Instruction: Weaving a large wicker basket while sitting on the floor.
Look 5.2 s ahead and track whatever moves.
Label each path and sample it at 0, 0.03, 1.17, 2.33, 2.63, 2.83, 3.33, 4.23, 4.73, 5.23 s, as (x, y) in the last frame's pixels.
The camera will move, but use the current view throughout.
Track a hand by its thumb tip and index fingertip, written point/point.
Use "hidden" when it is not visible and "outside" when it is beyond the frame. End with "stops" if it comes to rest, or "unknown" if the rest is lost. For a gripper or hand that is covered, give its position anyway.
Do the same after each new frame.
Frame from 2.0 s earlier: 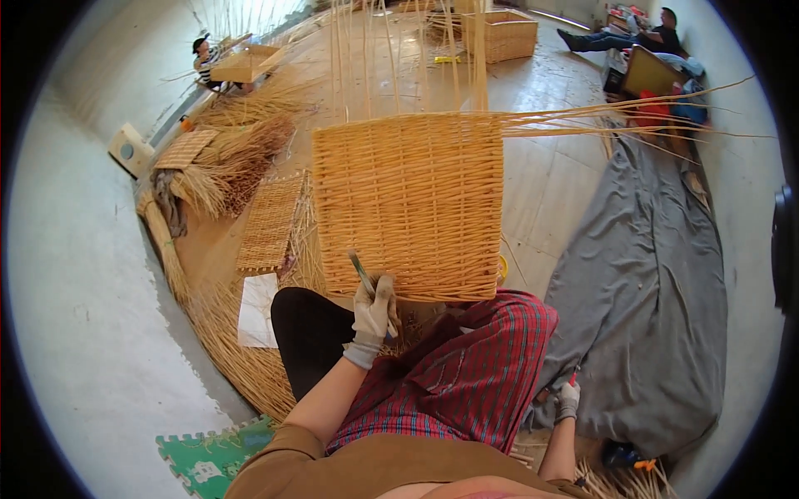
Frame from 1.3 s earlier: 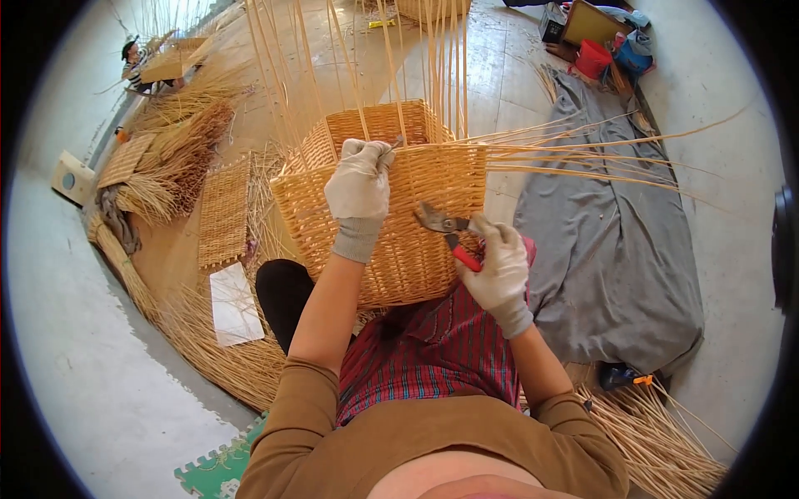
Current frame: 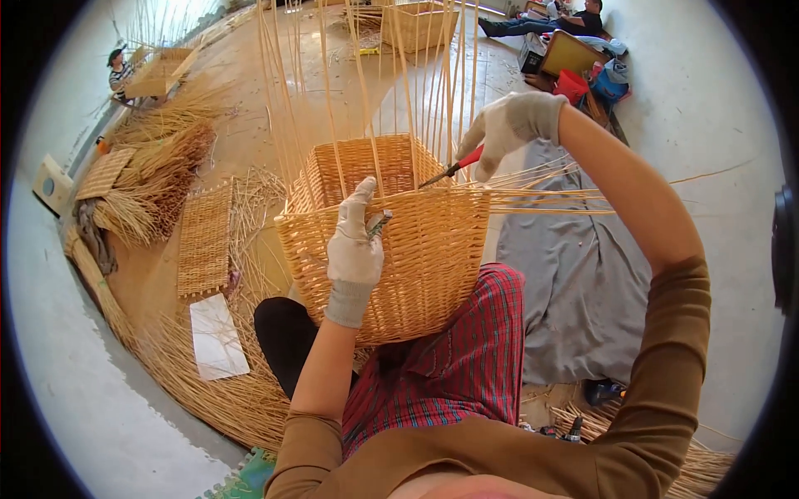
large wicker basket in progress: (385, 243) (384, 243) (380, 244) (445, 234) (445, 234) (445, 234) (397, 232) (383, 232) (387, 240) (384, 248)
red-handled pruning shears: (453, 167) (452, 167) (414, 183) (501, 161) (498, 170) (528, 155) (529, 170) (541, 155) (531, 176) (535, 305)
small tape measure: (377, 225) (379, 225) (375, 228) (245, 453) (280, 369) (319, 327) (433, 204) (428, 252) (430, 256) (436, 246)
left hand: (368, 229)/(372, 182) (369, 229)/(373, 183) (373, 233)/(362, 183) (216, 415)/(200, 419) (243, 337)/(234, 324) (387, 236)/(404, 204) (447, 198)/(452, 193) (444, 185)/(443, 180) (445, 192)/(447, 187) (448, 238)/(449, 222)
right hand: (485, 180)/(466, 160) (486, 179)/(466, 159) (444, 204)/(433, 170) (492, 124)/(484, 120) (506, 144)/(501, 139) (544, 131)/(531, 123) (545, 145)/(537, 143) (550, 137)/(533, 123) (527, 155)/(523, 146) (531, 310)/(542, 304)

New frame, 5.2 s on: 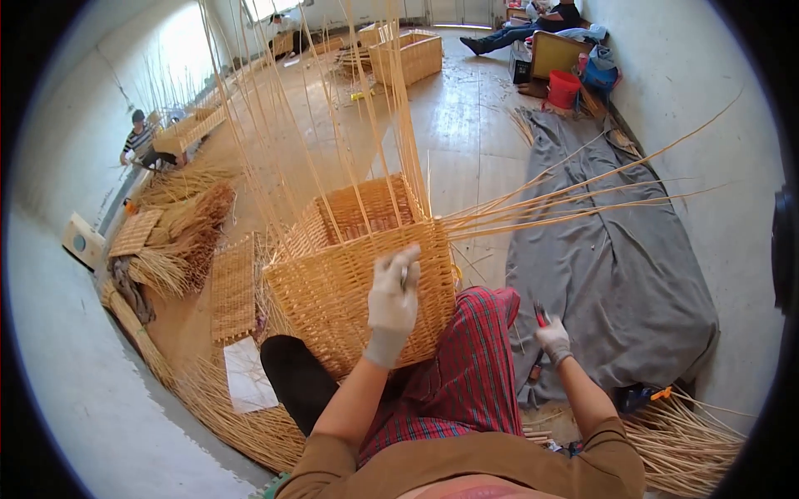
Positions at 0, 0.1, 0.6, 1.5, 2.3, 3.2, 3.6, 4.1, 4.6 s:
red-handled pruning shears: (542, 318) (556, 335) (567, 343) (588, 356) stops
small tape measure: (406, 277) (399, 351) (423, 419) (385, 430) (320, 272) (378, 246) (370, 253) (462, 417) (521, 384)
left hand: (416, 268)/(415, 253) (410, 308)/(412, 301) (425, 369)/(437, 378) (348, 399)/(363, 387) (284, 286)/(276, 276) (264, 284)/(262, 277) (252, 291)/(236, 279) (357, 318)/(348, 303) (462, 260)/(453, 226)
right hand: (540, 324)/(553, 315) (554, 336)/(570, 328) (452, 263)/(449, 255) (331, 403)/(328, 347) (360, 262)/(366, 259) (464, 221)/(475, 216) (471, 232)/(463, 224) (472, 413)/(470, 410) (517, 364)/(510, 378)

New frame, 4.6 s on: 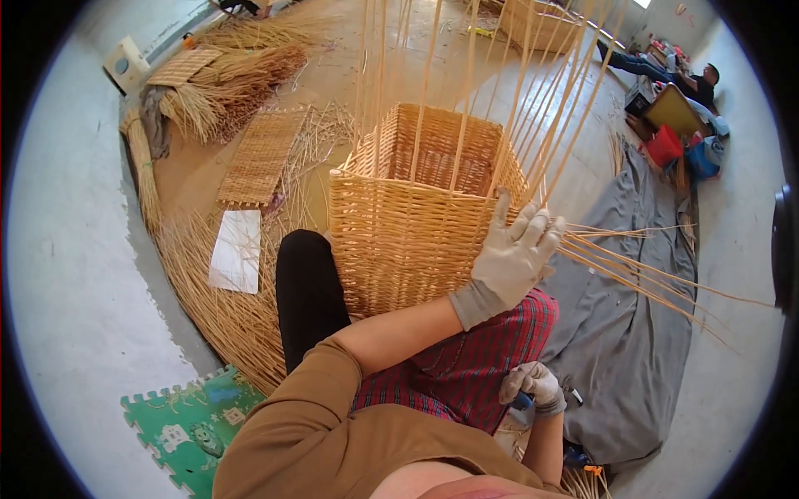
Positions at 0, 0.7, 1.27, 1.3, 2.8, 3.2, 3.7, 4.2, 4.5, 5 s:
large wicker basket in progress: (422, 215) (426, 214) (484, 261) (482, 258) (441, 210) (438, 221) (431, 222) (458, 216) (452, 205) (453, 217)
small tape measure: (522, 402) (492, 397) (483, 381) (482, 379) hidden hidden hidden hidden (491, 405) (491, 405)
left hand: (550, 258)/(565, 222) (547, 240)/(551, 204) (538, 250)/(526, 195) (542, 255)/(532, 199) (352, 132)/(347, 123) (356, 134)/(354, 129) (353, 135)/(349, 128) (370, 173)/(356, 170) (368, 170)/(353, 164) (347, 203)/(338, 182)
right hand: (530, 382)/(514, 390) (498, 370)/(478, 377) (504, 340)/(486, 338) (503, 343)/(485, 340) (543, 137)/(544, 145) (512, 153)/(515, 141) (514, 157)/(515, 151) (563, 216)/(572, 221) (558, 235)/(555, 248) (553, 254)/(554, 256)

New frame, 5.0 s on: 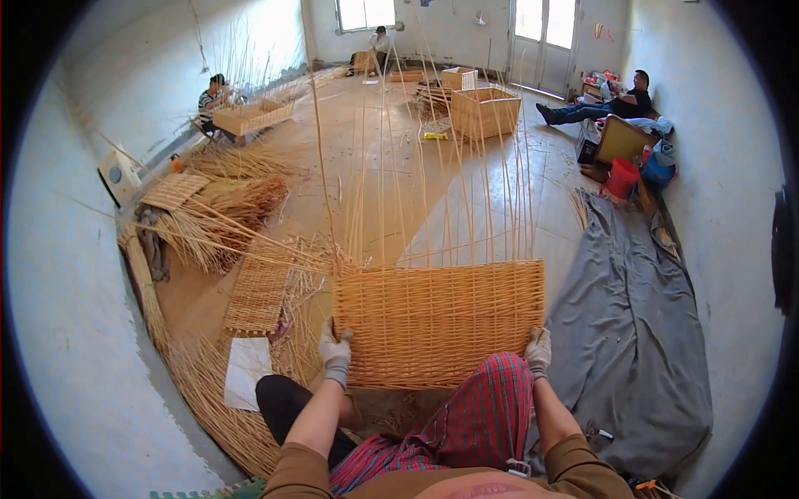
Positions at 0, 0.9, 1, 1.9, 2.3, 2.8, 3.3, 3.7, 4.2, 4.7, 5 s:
large wicker basket in progress: (439, 324) (448, 344) (417, 340) (432, 335) (431, 339) (428, 341) (435, 333) (440, 341) (438, 343) (437, 337) (437, 334)
left hand: (344, 330)/(333, 313) (344, 347)/(347, 342) (316, 347)/(317, 341) (319, 321)/(327, 322) (348, 322)/(341, 288) (346, 308)/(335, 290) (353, 307)/(342, 291) (405, 333)/(403, 294) (397, 307)/(404, 281) (432, 333)/(443, 299) (460, 329)/(473, 296)
right hand: (535, 327)/(537, 329) (526, 339)/(523, 334) (452, 354)/(448, 347) (312, 354)/(309, 339) (369, 351)/(361, 345) (369, 271)/(360, 267) (416, 297)/(426, 281) (412, 249)/(410, 226) (483, 301)/(479, 302) (507, 298)/(516, 273) (522, 261)/(527, 242)

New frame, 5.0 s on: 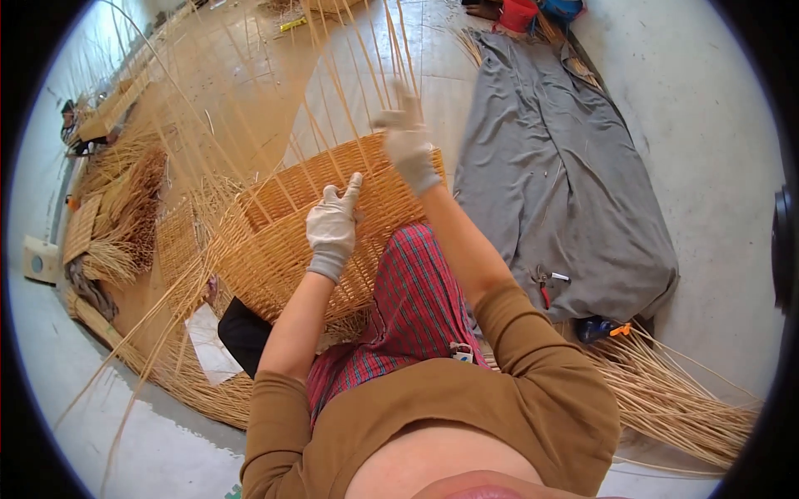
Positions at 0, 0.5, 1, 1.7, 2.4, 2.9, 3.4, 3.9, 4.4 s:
large wicker basket in progress: (327, 227) (336, 220) (333, 219) (319, 221) (326, 239) (322, 243) (327, 247) (322, 244) (329, 252)
left hand: (350, 212)/(349, 172) (412, 162)/(418, 160) (411, 166)/(415, 160) (403, 167)/(416, 153) (352, 274)/(333, 248) (341, 304)/(336, 275) (336, 305)/(338, 275) (328, 309)/(334, 280) (334, 308)/(338, 282)
right hand: (388, 118)/(386, 95) (444, 149)/(446, 148) (437, 167)/(431, 157) (430, 177)/(429, 151) (443, 188)/(446, 168) (411, 220)/(412, 215) (412, 217)/(414, 213) (410, 218)/(413, 214) (413, 228)/(414, 224)

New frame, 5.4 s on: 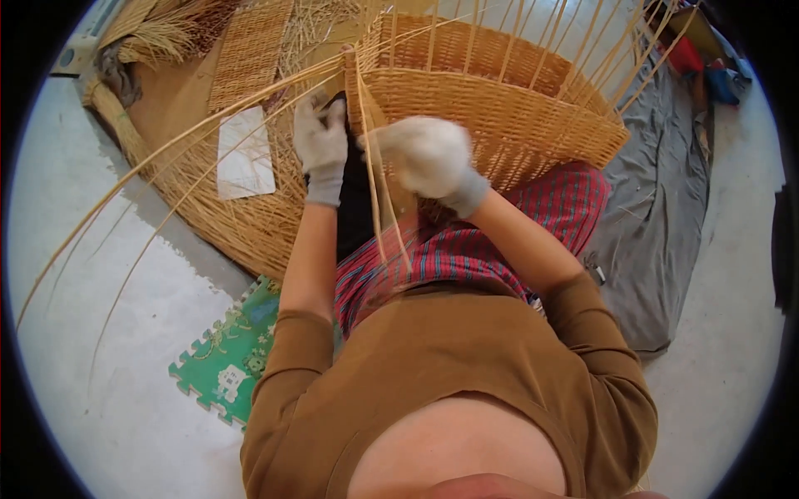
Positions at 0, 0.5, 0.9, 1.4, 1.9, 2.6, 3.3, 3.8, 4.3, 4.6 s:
large wicker basket in progress: (481, 106) (487, 112) (497, 114) (520, 107) (520, 112) (474, 92) (476, 94) (494, 105) stops
left hand: (331, 101)/(329, 88) (395, 110)/(410, 60) (456, 110)/(474, 67) (510, 116)/(538, 83) (559, 132)/(582, 109) (371, 80)/(342, 54) (367, 61)/(343, 54) (446, 97)/(445, 61) (483, 117)/(503, 83) (530, 123)/(558, 95)
right hand: (392, 141)/(375, 131) outside (521, 35)/(539, 10) (593, 113)/(599, 97) (655, 177)/(659, 168) (342, 146)/(327, 135) (486, 90)/(479, 81) (489, 22)/outside (562, 66)/(583, 45) (593, 83)/(591, 70)

